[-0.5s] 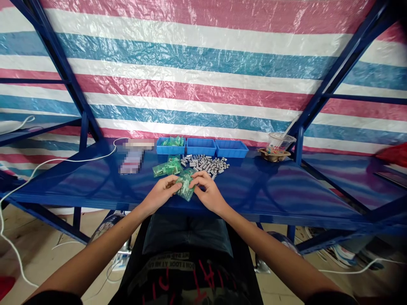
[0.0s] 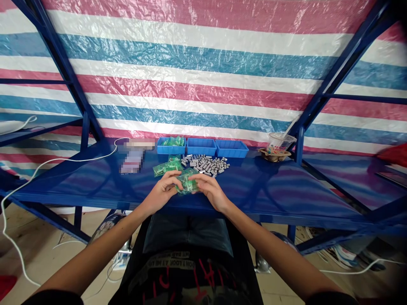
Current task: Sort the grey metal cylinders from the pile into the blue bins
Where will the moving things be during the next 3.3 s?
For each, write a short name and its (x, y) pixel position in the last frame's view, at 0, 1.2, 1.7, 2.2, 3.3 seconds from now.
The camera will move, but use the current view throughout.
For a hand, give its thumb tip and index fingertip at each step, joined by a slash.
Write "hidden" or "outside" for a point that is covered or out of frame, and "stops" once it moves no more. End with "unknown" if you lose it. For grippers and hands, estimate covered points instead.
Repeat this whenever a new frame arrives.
clear plastic cup with straw and cardboard holder: (277, 147) (277, 147) (275, 143) hidden (226, 139)
green bag of metal parts: (186, 181) (164, 138) (167, 141) hidden hidden
left hand: (181, 188)/(181, 190) (168, 136)/(162, 131) (167, 143)/(166, 140) (174, 141)/(175, 137) (226, 157)/(222, 137)
right hand: (194, 183)/(188, 181) (195, 184)/(191, 184) (268, 145)/(286, 137) unknown

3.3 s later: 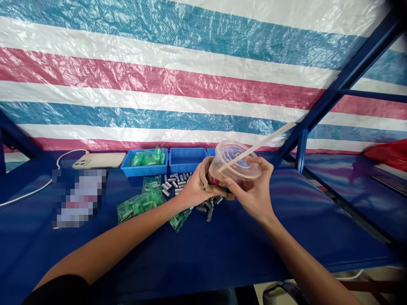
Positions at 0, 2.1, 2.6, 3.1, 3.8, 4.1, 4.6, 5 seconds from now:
clear plastic cup with straw and cardboard holder: (230, 169) hidden hidden hidden (278, 147) stops
green bag of metal parts: (150, 202) (150, 202) (150, 202) (150, 202) (152, 194) (153, 190) (179, 173) (183, 181)
left hand: (229, 194)/(220, 158) (145, 183)/(148, 177) (150, 189)/(152, 183) (151, 195)/(156, 184) (148, 184)/(154, 179) (150, 178)/(151, 179) (174, 174)/(177, 174) (174, 181)/(173, 168)

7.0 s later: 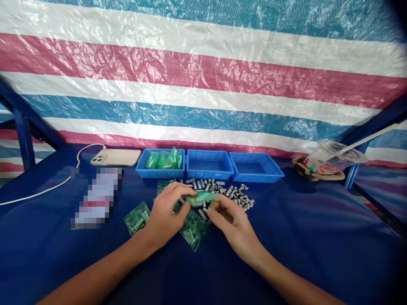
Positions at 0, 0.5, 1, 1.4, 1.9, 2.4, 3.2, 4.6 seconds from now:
green bag of metal parts: (200, 199) (204, 203) (208, 203) (202, 202) (137, 149) (156, 157) hidden hidden
green bag of metal parts: (194, 230) (194, 230) (194, 230) (194, 230) (194, 230) (189, 226) (205, 212) (199, 204)
left hand: (189, 198)/(195, 197) (195, 195)/(197, 209) (193, 207)/(203, 208) (202, 213)/(207, 194) (142, 153)/(136, 137) (158, 158)/(148, 159) (194, 211)/(194, 213) (185, 212)/(193, 213)
right hand: (209, 208)/(203, 203) (215, 208)/(199, 198) (208, 210)/(200, 202) (202, 217)/(202, 191) (187, 248)/(182, 225) (190, 248)/(185, 231) (219, 200)/(214, 209) (206, 208)/(196, 214)

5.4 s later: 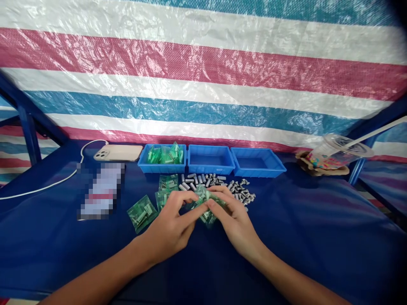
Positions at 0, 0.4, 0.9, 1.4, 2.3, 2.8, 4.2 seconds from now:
green bag of metal parts: (206, 206) (197, 201) (136, 151) (158, 156) hidden hidden hidden
green bag of metal parts: (163, 199) (163, 199) (163, 199) (163, 199) (214, 192) (202, 189) (203, 196)
left hand: (190, 214)/(210, 204) (190, 196)/(192, 193) (135, 141)/(134, 134) (154, 149)/(151, 153) (200, 205)/(207, 208) (191, 199)/(194, 197) (188, 189)/(199, 210)
right hand: (210, 196)/(201, 201) (201, 215)/(192, 196) (198, 218)/(192, 204) (200, 216)/(197, 203) (214, 191)/(211, 193) (210, 208)/(203, 198) (218, 207)/(206, 203)

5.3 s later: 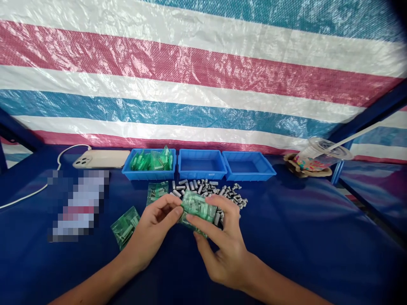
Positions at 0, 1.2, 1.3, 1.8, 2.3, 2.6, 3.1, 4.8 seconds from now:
green bag of metal parts: (198, 210) (181, 206) (166, 189) (101, 155) (132, 154) (142, 157) (134, 153) (143, 159)
left hand: (183, 207)/(183, 209) (180, 205)/(180, 183) (167, 191)/(165, 175) (109, 159)/(92, 149) (132, 158)/(127, 151) (140, 155)/(134, 161) (132, 145)/(126, 147) (142, 156)/(139, 160)
right hand: (204, 231)/(190, 219) (196, 227)/(188, 198) (192, 228)/(190, 197) (188, 237)/(182, 208) (188, 238)/(180, 215) (188, 238)/(180, 218) (188, 241)/(180, 226) (187, 242)/(178, 228)

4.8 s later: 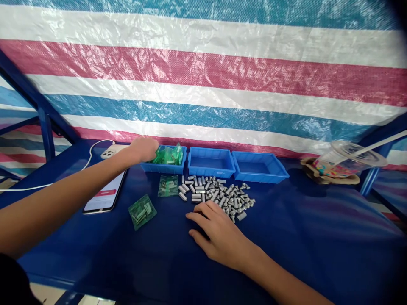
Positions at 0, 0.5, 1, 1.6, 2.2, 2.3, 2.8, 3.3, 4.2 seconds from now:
green bag of metal parts: (168, 186) (168, 186) (172, 182) (212, 194) (197, 201) (197, 204) (202, 198) (197, 203) (137, 145)
left hand: (157, 151)/(154, 155) (160, 148)/(153, 155) (171, 186)/(167, 172) (190, 203)/(202, 200) (190, 203)/(188, 206) (190, 203)/(185, 207) (184, 187)/(195, 195) (186, 210)/(197, 214) (139, 144)/(136, 139)
right hand: (192, 229)/(185, 216) (191, 232)/(185, 218) (193, 221)/(188, 210) (216, 197)/(216, 199) (217, 194)/(204, 196) (218, 193)/(203, 199) (217, 206)/(214, 206) (202, 212)/(199, 214) (196, 225)/(189, 214)

